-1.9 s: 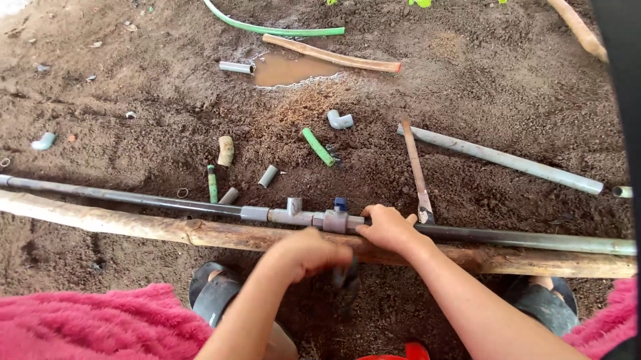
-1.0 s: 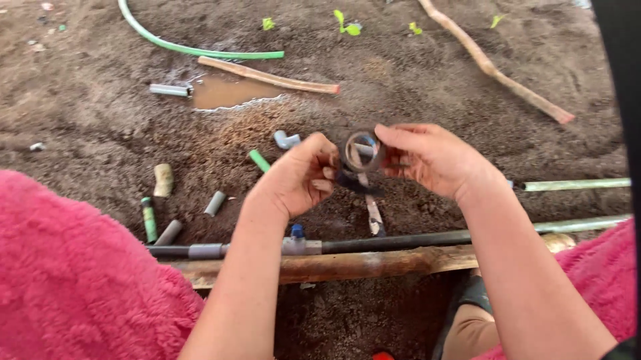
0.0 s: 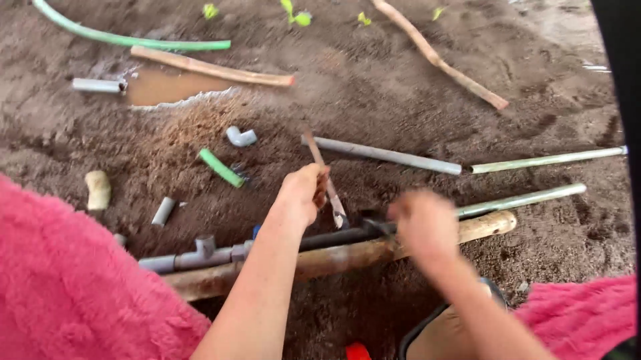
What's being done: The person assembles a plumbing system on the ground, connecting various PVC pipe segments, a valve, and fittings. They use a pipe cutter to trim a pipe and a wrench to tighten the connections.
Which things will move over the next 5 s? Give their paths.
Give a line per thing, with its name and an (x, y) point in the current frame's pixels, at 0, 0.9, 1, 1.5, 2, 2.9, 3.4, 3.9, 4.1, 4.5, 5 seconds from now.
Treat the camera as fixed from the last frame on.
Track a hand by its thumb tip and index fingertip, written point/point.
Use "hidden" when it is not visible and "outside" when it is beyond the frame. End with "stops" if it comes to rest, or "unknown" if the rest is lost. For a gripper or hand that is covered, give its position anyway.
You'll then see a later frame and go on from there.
black tape roll: (377, 223) (314, 220) (314, 220) (341, 200) (391, 197) (446, 149) (414, 158) (371, 183) (366, 184) (378, 184) (444, 166)
left hand: (324, 174)/(324, 180) (293, 222)/(291, 218) (290, 226)/(287, 222) (366, 184)/(359, 183) (368, 192)/(358, 208) (349, 160)/(352, 175) (397, 163)/(384, 174) (356, 198)/(361, 212) (352, 195)/(360, 216) (363, 198)/(368, 219) (348, 159)/(360, 169)
right hand: (392, 222)/(397, 224) (357, 251)/(359, 253) (357, 249)/(359, 251) (370, 206)/(339, 230) (390, 193)/(381, 201) (433, 149)/(394, 141) (405, 160)/(374, 147) (357, 170)/(349, 176) (359, 174)/(352, 182) (378, 194)/(363, 182) (436, 171)/(445, 163)

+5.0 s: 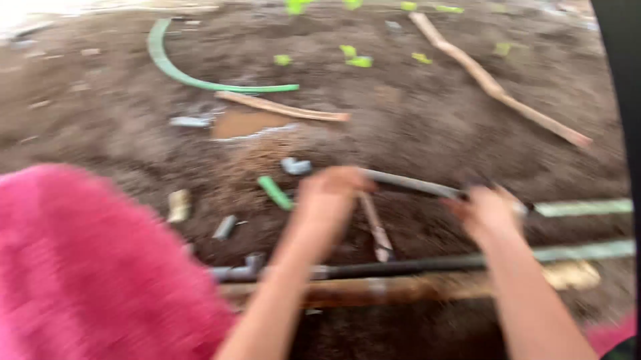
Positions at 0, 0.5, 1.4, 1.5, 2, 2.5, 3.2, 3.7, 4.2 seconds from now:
black tape roll: (478, 187) (424, 163) (397, 189) (399, 190) (396, 193) (391, 179) (387, 184) (367, 221) (387, 276)
short scrap of black tape: hidden (330, 204) (287, 217) (282, 218) (257, 226) stops
left hand: (366, 181)/(379, 190) (328, 190)/(330, 186) (356, 224)/(351, 211) (351, 226)/(340, 207) (312, 174)/(295, 163) (363, 187)/(354, 173) (357, 190)/(354, 160) (352, 188)/(359, 163) (311, 241)/(298, 233)
right hand: (467, 192)/(477, 183) (419, 139)/(389, 143) (393, 189)/(396, 190) (394, 189)/(396, 190) (392, 197)/(392, 194) (385, 183)/(377, 168) (383, 187)/(370, 160) (364, 190)/(357, 194) (365, 260)/(366, 259)

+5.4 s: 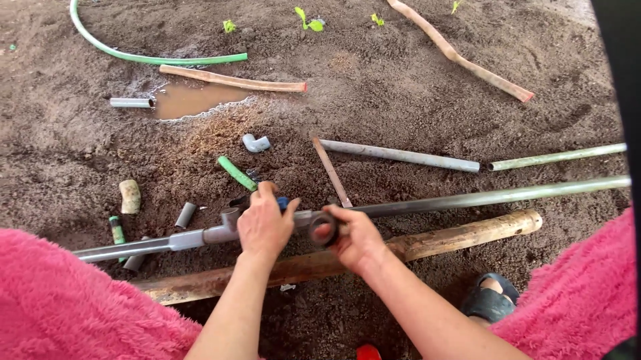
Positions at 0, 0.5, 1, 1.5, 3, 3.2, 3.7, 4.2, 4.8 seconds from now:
black tape roll: (322, 229) (344, 212) (371, 185) (370, 199) (355, 218) stops
long pipe assembly with blue-handled valve: (280, 219) (289, 207) (314, 180) (325, 179) (326, 193) stops
left hand: (298, 203)/(278, 196) (314, 203)/(289, 189) (344, 177)/(308, 158) (356, 178)/(319, 160) (362, 187)/(320, 168) (358, 180)/(320, 169) (356, 179)/(320, 168) (365, 183)/(320, 165) (362, 182)/(319, 164)
right hand: (330, 205)/(324, 210) (349, 185)/(345, 187) (374, 155)/(368, 159) (384, 176)/(380, 180) (354, 194)/(358, 197) (356, 194)/(359, 198) (356, 194)/(360, 197) (352, 191)/(358, 193) (354, 193)/(359, 192)

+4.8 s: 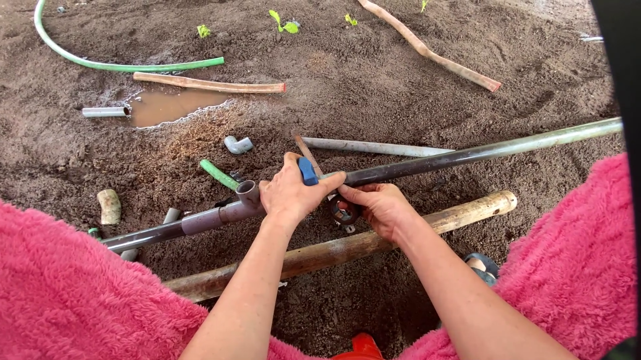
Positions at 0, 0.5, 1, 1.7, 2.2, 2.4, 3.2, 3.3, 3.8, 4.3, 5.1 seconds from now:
black tape roll: (345, 210) (343, 206) (345, 204) (338, 198) (342, 202) (342, 201) (345, 230) (344, 235) (350, 224) (354, 216) (337, 204)
long pipe assembly with blue-handled valve: (307, 182) (306, 181) (306, 182) (308, 177) (315, 185) (316, 185) (318, 221) (319, 225) (324, 239) (320, 235) (321, 227)
left hand: (345, 175)/(302, 161) (344, 173)/(300, 161) (345, 171)/(299, 159) (348, 168)/(302, 155) (356, 177)/(307, 163) (356, 177)/(308, 164) (352, 215)/(310, 207) (354, 219)/(310, 209) (359, 235)/(315, 218) (355, 230)/(314, 213) (355, 222)/(317, 205)
right hand: (338, 187)/(343, 187) (339, 196)/(343, 197) (341, 189)/(344, 197) (342, 188)/(345, 195) (347, 199)/(348, 194) (344, 198)/(345, 191) (375, 191)/(388, 205) (362, 189)/(373, 200) (347, 230)/(357, 227) (345, 208)/(351, 209) (336, 186)/(341, 190)

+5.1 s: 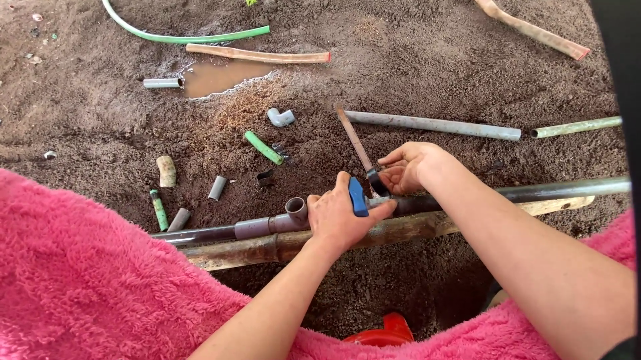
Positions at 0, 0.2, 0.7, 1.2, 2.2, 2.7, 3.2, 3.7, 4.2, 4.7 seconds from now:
black tape roll: (378, 182) (381, 176) (390, 161) (412, 168) (403, 196) (394, 200) (389, 205) (386, 204) hidden hidden
long pipe assembly with blue-handled valve: (358, 207) (358, 207) (357, 194) (362, 180) (358, 170) (355, 172) (353, 175) (365, 180) (365, 188) (364, 216)
left hand: (395, 205)/(355, 183) (397, 204)/(356, 183) (392, 190)/(350, 169) (393, 172)/(355, 158) (394, 161)/(351, 151) (396, 172)/(348, 148) (394, 179)/(346, 151) (408, 181)/(356, 157) (406, 192)/(357, 168) (400, 221)/(357, 195)
right hand: (378, 163)/(383, 167) (379, 149)/(388, 157) (392, 132)/(392, 140) (416, 149)/(414, 155) (408, 178)/(403, 189) (389, 193)/(398, 190) (384, 197)/(390, 201) (383, 196)/(392, 195) (396, 204)/(399, 199) (426, 196)/(428, 201)

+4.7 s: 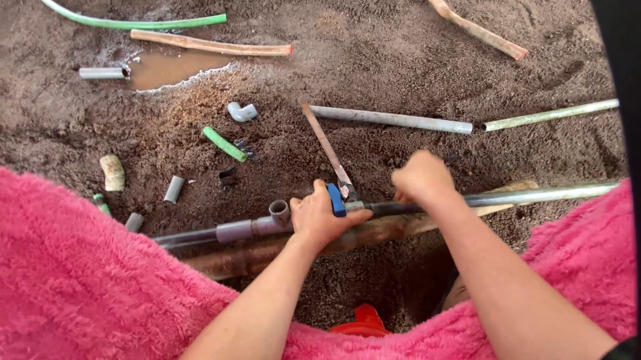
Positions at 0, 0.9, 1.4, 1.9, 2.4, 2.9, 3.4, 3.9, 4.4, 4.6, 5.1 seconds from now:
black tape roll: hidden (357, 199) (360, 187) (374, 187) (390, 185) (380, 201) (370, 195) (370, 196) (357, 175) (357, 170) (357, 185)
long pipe assembly with blue-handled valve: (335, 211) (337, 221) (336, 214) (336, 197) (343, 184) (337, 178) (336, 171) (338, 177) (329, 149) (329, 144) (339, 165)
left hand: (370, 214)/(327, 191) (369, 228)/(330, 198) (370, 219)/(326, 193) (367, 209)/(328, 177) (351, 186)/(343, 158) (334, 183)/(337, 150) (336, 172)/(331, 141) (350, 188)/(332, 149) (370, 158)/(326, 116) (372, 150)/(318, 112) (384, 169)/(327, 136)
right hand: (392, 190)/(393, 194) (342, 197)/(359, 195) (343, 170)/(363, 174) (363, 175)/(378, 181) (384, 188)/(395, 198) (374, 219)/(383, 218) (368, 208)/(375, 206) (358, 206)/(366, 208) (344, 185)/(344, 183) (353, 173)/(346, 179) (359, 178)/(356, 178)

